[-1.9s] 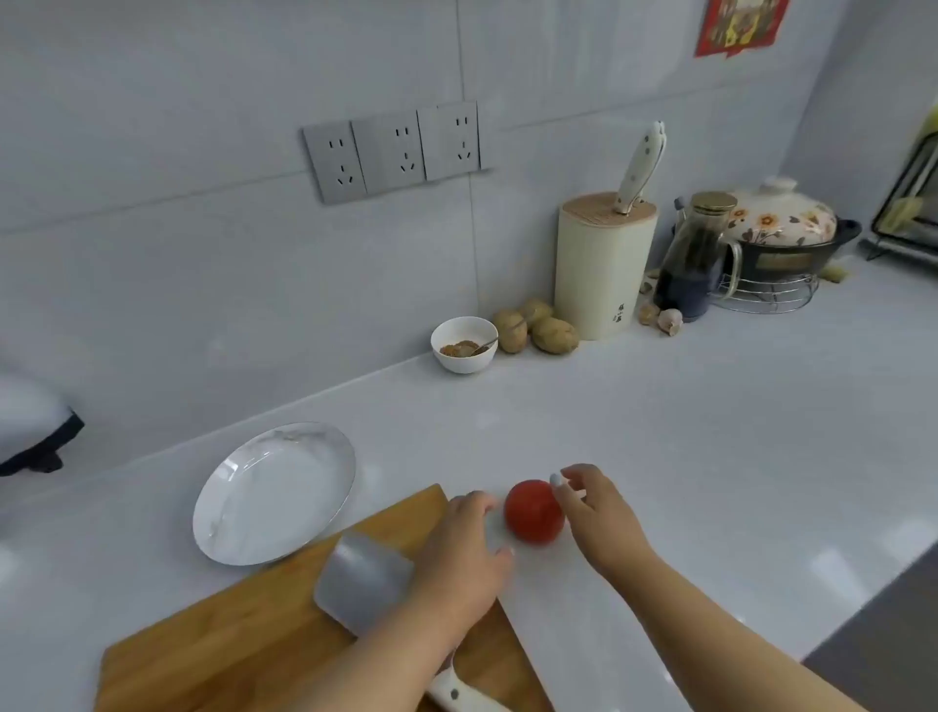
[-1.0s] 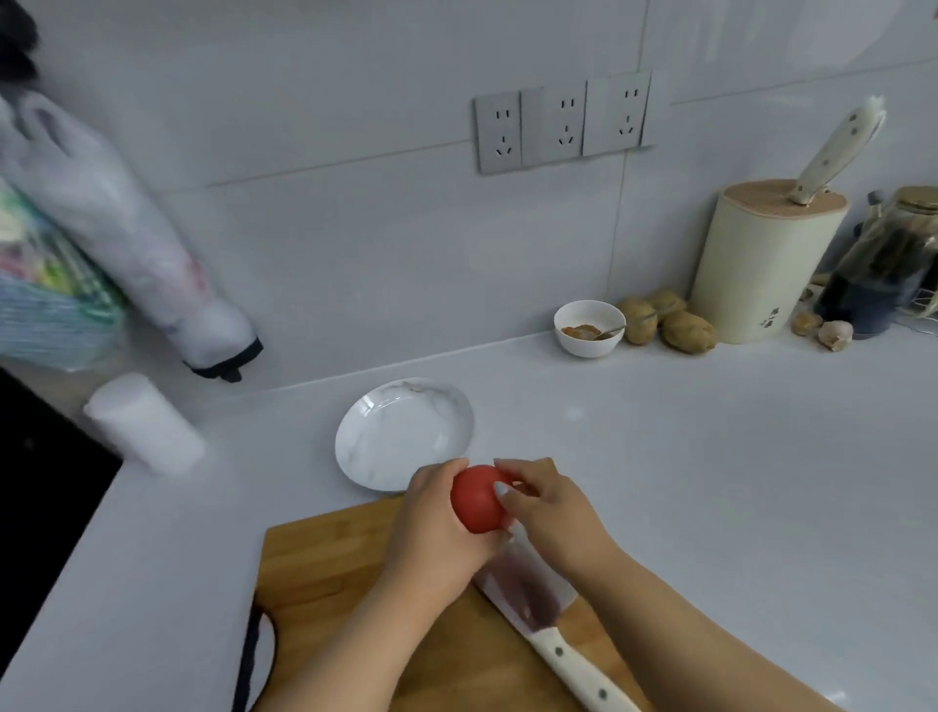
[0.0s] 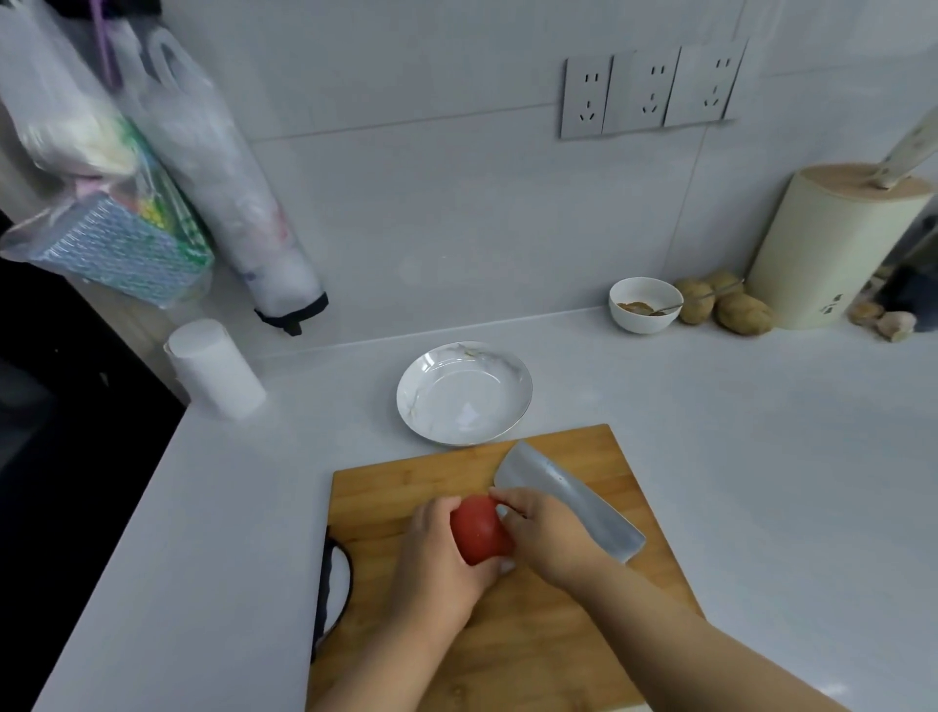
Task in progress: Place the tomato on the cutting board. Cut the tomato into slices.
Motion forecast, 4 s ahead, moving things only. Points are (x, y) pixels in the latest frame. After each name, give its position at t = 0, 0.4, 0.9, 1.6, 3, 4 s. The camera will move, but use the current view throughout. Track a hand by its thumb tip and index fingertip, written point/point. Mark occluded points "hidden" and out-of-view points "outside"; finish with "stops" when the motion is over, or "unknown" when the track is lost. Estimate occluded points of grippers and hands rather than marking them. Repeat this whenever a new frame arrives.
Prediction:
cleaver with white handle: (595, 518) (576, 531) (581, 536) (560, 531) (534, 538) (547, 514)
left hand: (518, 559)/(465, 493) (509, 551)/(446, 479) (502, 553)/(454, 494) (467, 534)/(464, 518) (474, 515)/(475, 511) (505, 527)/(487, 496)
right hand: (500, 503)/(486, 485) (579, 562)/(610, 547) (602, 586)/(612, 548) (577, 511)/(613, 581) (548, 501)/(597, 567) (560, 480)/(614, 551)

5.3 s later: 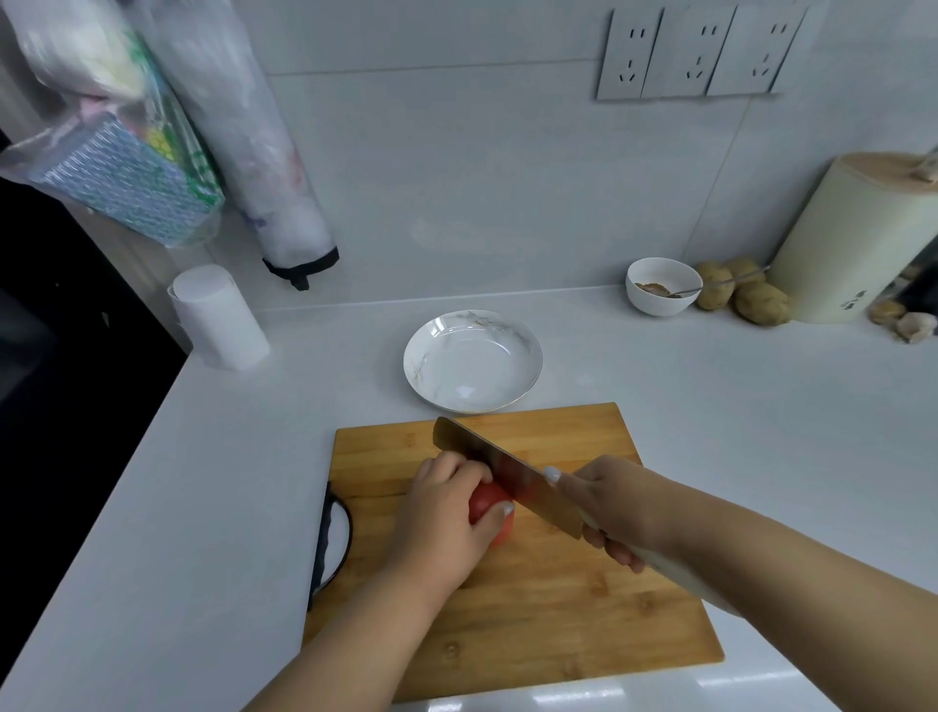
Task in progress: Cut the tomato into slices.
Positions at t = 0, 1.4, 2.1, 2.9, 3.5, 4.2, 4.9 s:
cleaver with white handle: (539, 495) (534, 503) (550, 500) (544, 515) (532, 512) (540, 488) (520, 489)
right hand: (543, 465)/(584, 525) (548, 473)/(564, 533) (562, 468)/(607, 532) (550, 486)/(590, 550) (527, 487)/(562, 544) (555, 457)/(557, 511) (521, 456)/(560, 525)

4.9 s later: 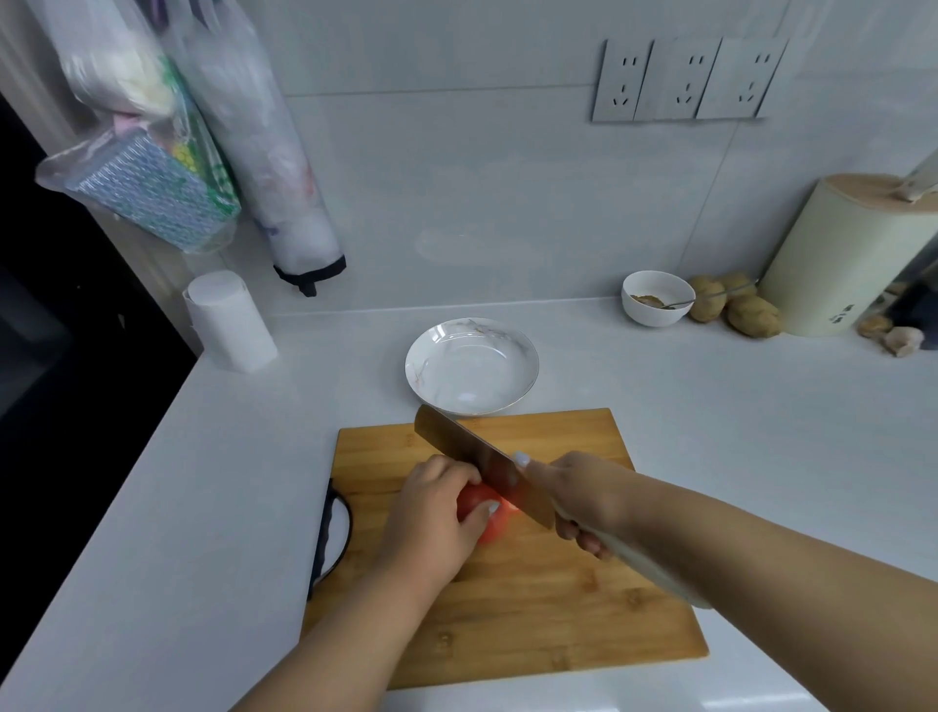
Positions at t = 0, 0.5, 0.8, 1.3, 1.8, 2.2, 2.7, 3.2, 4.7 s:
cleaver with white handle: (513, 483) (524, 501) (517, 503) (521, 511) (524, 495) (529, 496) (524, 493) (536, 510) (515, 499)
right hand: (514, 452)/(550, 518) (524, 469)/(564, 536) (514, 473)/(542, 532) (521, 479)/(544, 537) (535, 463)/(533, 509) (536, 457)/(545, 509) (526, 457)/(537, 507) (541, 476)/(548, 521) (521, 460)/(518, 501)

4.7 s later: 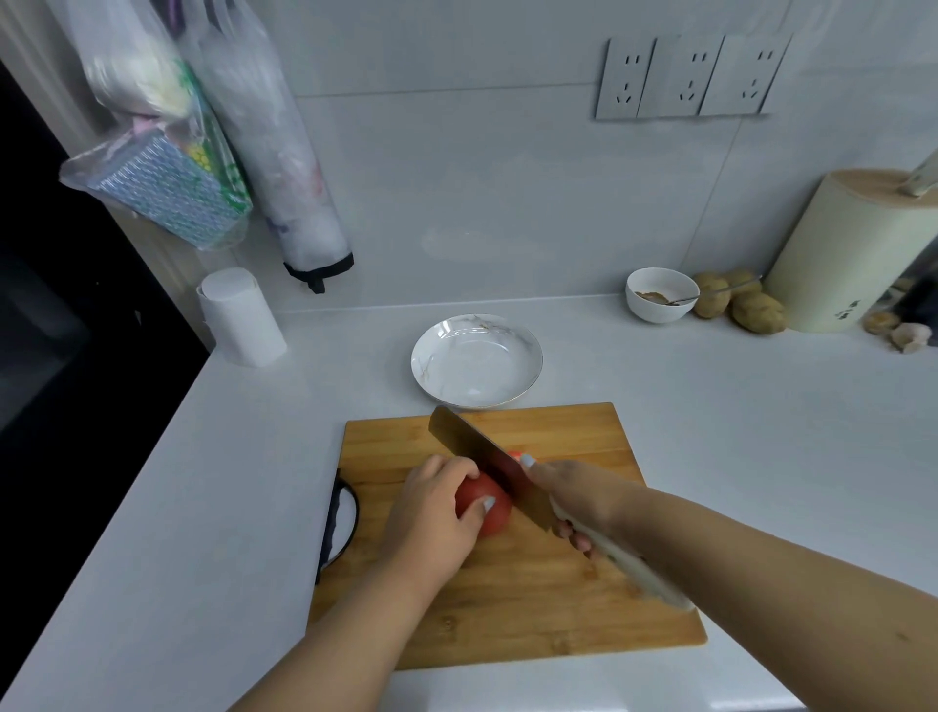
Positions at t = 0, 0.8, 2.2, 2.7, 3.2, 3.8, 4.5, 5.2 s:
cleaver with white handle: (517, 487) (538, 492) (536, 513) (516, 506) (518, 507) (518, 506) (528, 482) (522, 487)
right hand: (523, 450)/(520, 490) (547, 455)/(549, 504) (542, 475)/(549, 521) (515, 470)/(522, 503) (519, 469)/(508, 486) (510, 469)/(521, 514) (536, 445)/(564, 512) (525, 449)/(568, 522)

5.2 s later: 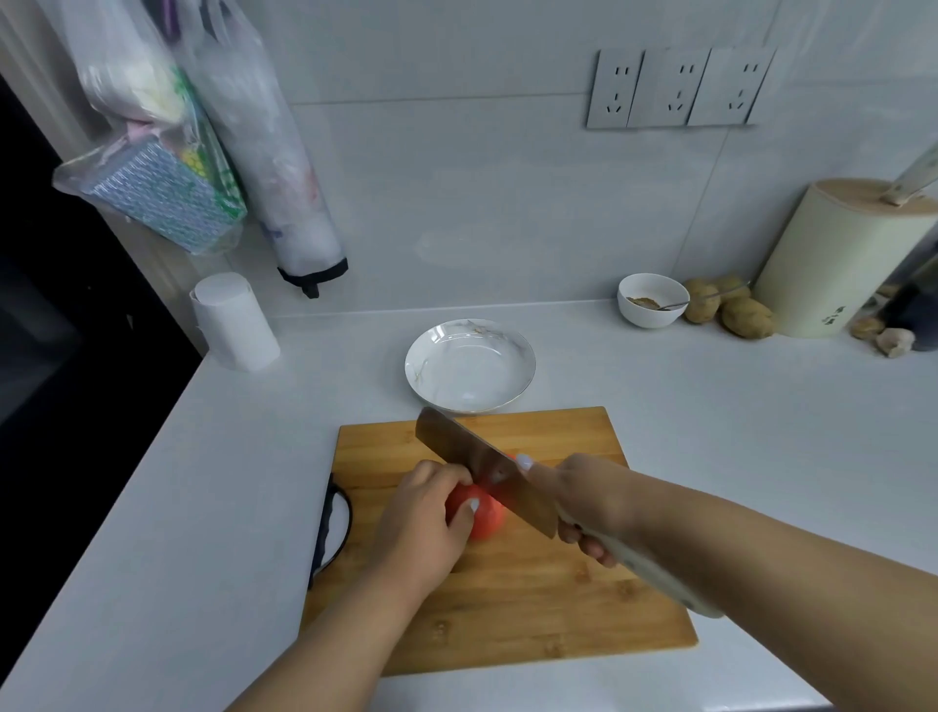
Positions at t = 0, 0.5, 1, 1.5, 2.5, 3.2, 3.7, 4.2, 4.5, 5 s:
cleaver with white handle: (514, 490) (527, 508) (484, 491) (510, 517) (514, 518) (505, 498) (528, 500) (521, 497) (492, 483) (502, 501)
right hand: (517, 453)/(560, 525) (531, 471)/(577, 546) (497, 475)/(507, 511) (510, 490)/(523, 526) (508, 484)/(535, 534) (512, 466)/(539, 529) (539, 461)/(551, 511) (528, 455)/(536, 503) (493, 441)/(485, 482) (502, 461)/(515, 508)

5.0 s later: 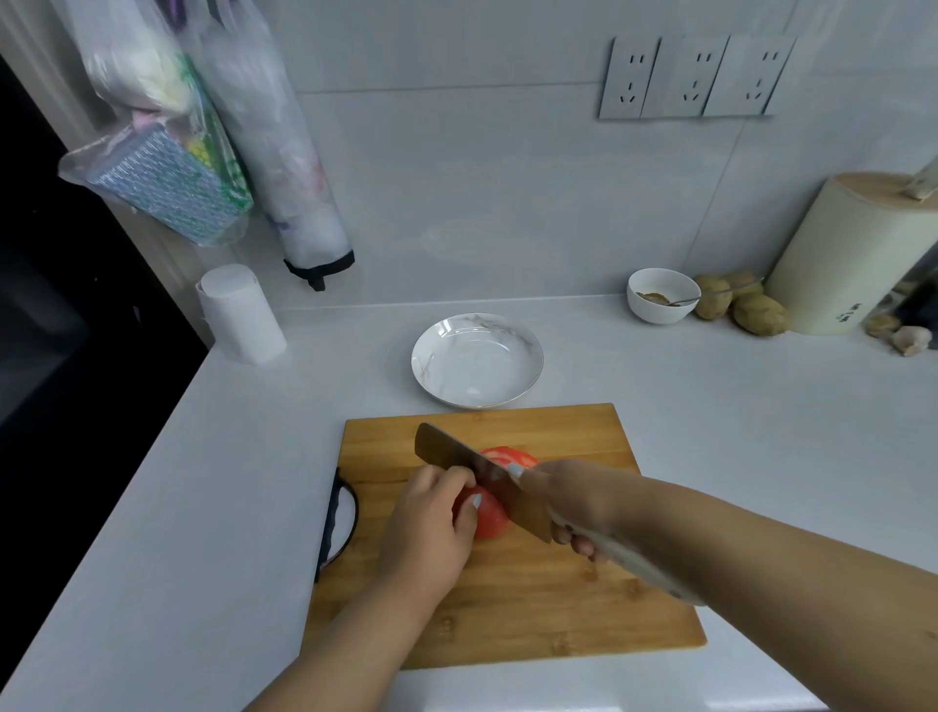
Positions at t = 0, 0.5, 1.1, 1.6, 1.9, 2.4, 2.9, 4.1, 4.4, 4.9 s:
cleaver with white handle: (510, 498) (521, 510) (493, 494) (490, 492) (493, 489) (497, 500) (507, 506) (517, 499) (507, 495) (504, 497)
left hand: (479, 490)/(478, 478) (480, 491)/(480, 477) (483, 509)/(484, 487) (503, 529)/(487, 492) (502, 532)/(494, 500) (486, 521)/(475, 484) (472, 502)/(475, 484) (474, 493)/(476, 488) stops
right hand: (510, 458)/(523, 506) (524, 476)/(531, 520) (502, 482)/(514, 521) (497, 483)/(514, 519) (500, 480)/(515, 523) (503, 479)/(499, 499) (509, 472)/(523, 525) (518, 463)/(536, 511) (514, 462)/(528, 506) (505, 462)/(523, 515)

